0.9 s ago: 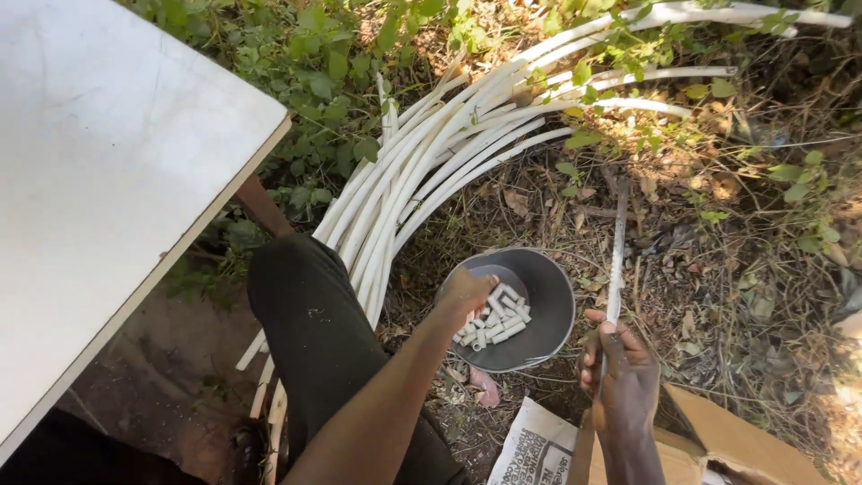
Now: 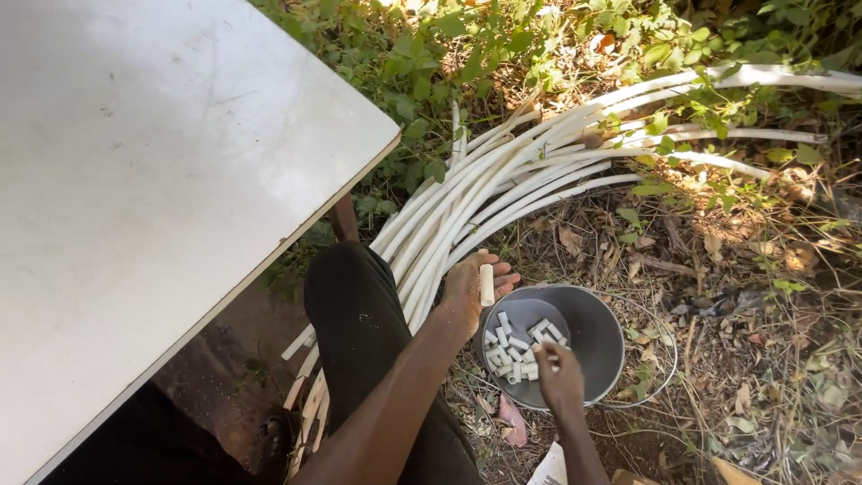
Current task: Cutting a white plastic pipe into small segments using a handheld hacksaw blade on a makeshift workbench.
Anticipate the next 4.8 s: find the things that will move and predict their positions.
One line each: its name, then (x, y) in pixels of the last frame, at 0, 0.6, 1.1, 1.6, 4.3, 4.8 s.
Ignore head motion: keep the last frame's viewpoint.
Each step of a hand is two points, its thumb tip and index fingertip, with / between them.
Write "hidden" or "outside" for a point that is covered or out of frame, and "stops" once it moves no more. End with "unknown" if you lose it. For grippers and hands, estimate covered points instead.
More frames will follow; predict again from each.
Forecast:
hacksaw blade: (582, 343) (518, 359) (518, 359) hidden hidden hidden
short white pipe segment: (486, 284) (566, 326) hidden hidden hidden hidden
left hand: (492, 257)/(497, 259) (486, 249)/(514, 255) (470, 223)/(504, 228) (550, 287)/(571, 277) outside outside
right hand: (538, 346)/(540, 343) (564, 329)/(554, 320) (572, 310)/(589, 266) (580, 257)/(536, 226) outside outside

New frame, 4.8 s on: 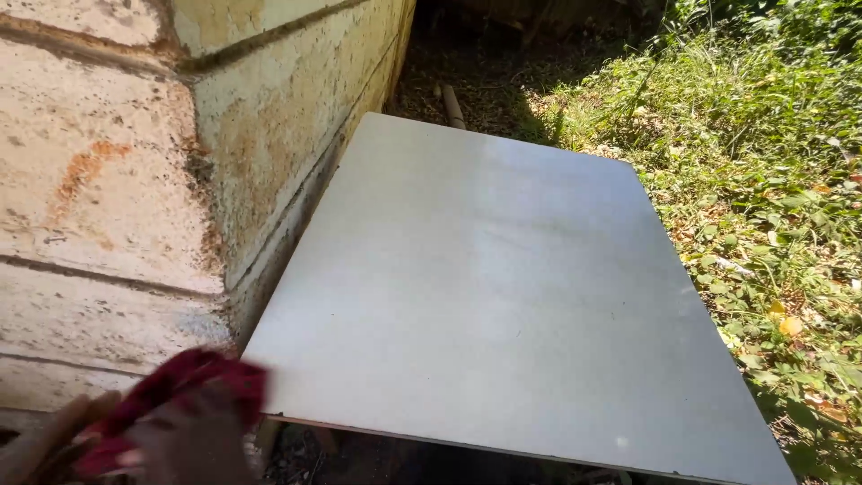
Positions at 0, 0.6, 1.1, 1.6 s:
dark red cloth: (175, 401) (707, 312) (529, 332) (81, 450)
left hand: (61, 451)/(86, 400) (178, 426)/(143, 382) (166, 414)/(126, 370) (80, 464)/(32, 386)
right hand: (136, 456)/(126, 445) (732, 313)/(714, 302) (490, 362)/(492, 311) (131, 398)/(139, 404)

